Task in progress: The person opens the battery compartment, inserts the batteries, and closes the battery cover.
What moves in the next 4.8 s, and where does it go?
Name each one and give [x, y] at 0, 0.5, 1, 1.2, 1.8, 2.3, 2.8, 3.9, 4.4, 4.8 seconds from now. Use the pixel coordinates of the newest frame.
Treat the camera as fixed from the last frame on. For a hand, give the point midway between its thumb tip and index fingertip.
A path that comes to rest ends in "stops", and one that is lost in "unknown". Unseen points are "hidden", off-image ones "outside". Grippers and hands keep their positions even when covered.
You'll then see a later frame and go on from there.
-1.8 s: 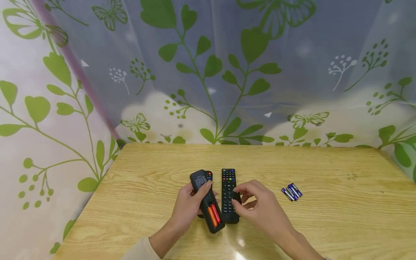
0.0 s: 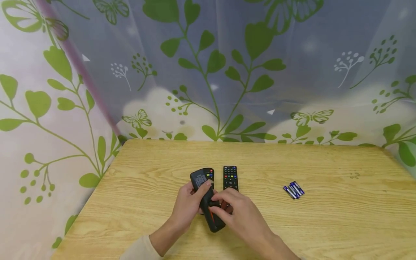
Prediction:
black remote with white buttons and back label: [207, 201] [209, 201] [211, 200] [210, 200] [207, 200] [203, 197] [202, 194] [207, 191] [208, 189] [206, 184]
black rectangular battery cover: [216, 213] [218, 214] [216, 217] [216, 217] [215, 217] [215, 218] [215, 213] [215, 210] [213, 208] [210, 205]
left hand: [210, 179] [213, 180] [213, 181] [213, 180] [214, 180] [214, 180] [211, 177] [210, 176] [207, 177] [204, 174]

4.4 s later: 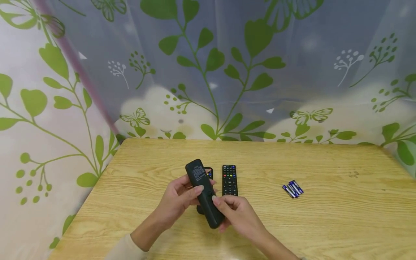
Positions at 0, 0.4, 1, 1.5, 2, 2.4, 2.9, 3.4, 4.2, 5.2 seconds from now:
black remote with white buttons and back label: [205, 194] hidden [193, 182] [190, 183] [186, 188] [184, 191] [184, 191] [182, 185] stops
rounded black remote: [209, 173] [209, 173] [209, 173] [209, 173] [209, 173] [209, 173] [209, 173] [209, 173] [209, 173] [208, 190]
left hand: [206, 177] [203, 174] [190, 166] [188, 169] [186, 175] [186, 177] [187, 180] [187, 179] [207, 174] [210, 183]
right hand: [212, 199] [212, 196] [239, 177] [270, 171] [284, 176] [284, 179] [283, 181] [283, 181] [256, 183] [233, 187]

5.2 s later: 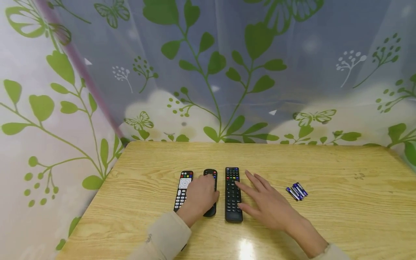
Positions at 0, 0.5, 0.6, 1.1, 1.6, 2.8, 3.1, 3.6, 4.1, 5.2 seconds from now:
rounded black remote: [211, 192] [209, 194] [209, 194] [208, 192] [214, 178] [215, 180] [216, 182] [216, 184] [216, 185] [215, 189]
left hand: [213, 185] [214, 187] [214, 188] [212, 186] [214, 167] [216, 168] [218, 170] [217, 173] [217, 175] [217, 179]
right hand: [236, 190] [239, 188] [240, 188] [240, 190] [240, 187] [232, 192] [230, 192] [228, 191] [226, 192] [218, 191]

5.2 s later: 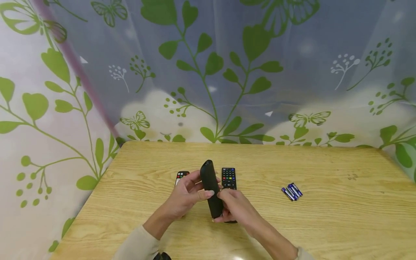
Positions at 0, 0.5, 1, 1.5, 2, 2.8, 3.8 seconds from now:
rounded black remote: [212, 189] [208, 185] [211, 186] [213, 191] [208, 185] [211, 189] [203, 181]
left hand: [213, 179] [210, 175] [213, 178] [215, 183] [210, 176] [212, 180] [204, 171]
right hand: [215, 191] [218, 191] [216, 197] [215, 200] [214, 197] [213, 199] [213, 187]

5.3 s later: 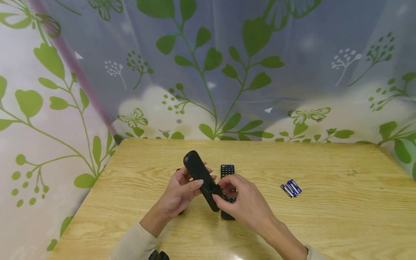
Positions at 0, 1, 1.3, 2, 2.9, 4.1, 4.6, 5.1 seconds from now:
black rounded battery cover: [216, 192] [217, 190] [222, 188] [250, 176] [326, 183] [328, 183] [332, 191] [332, 191]
right hand: [216, 189] [217, 187] [219, 184] [247, 170] [318, 175] [309, 176] [279, 188] [279, 190]

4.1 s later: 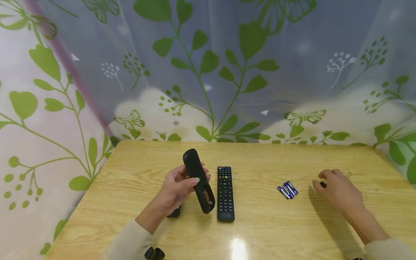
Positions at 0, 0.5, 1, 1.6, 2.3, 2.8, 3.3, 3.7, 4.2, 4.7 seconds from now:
black rounded battery cover: [323, 185] [327, 193] stops
blue and silver battery: [283, 193] [282, 191] [281, 192] [259, 193] [225, 202] [216, 197] [211, 197] [212, 199] [212, 201] [213, 203]
right hand: [305, 178] [275, 190] [276, 192] [256, 193] [223, 199] [213, 195] [208, 195] [206, 192] stops

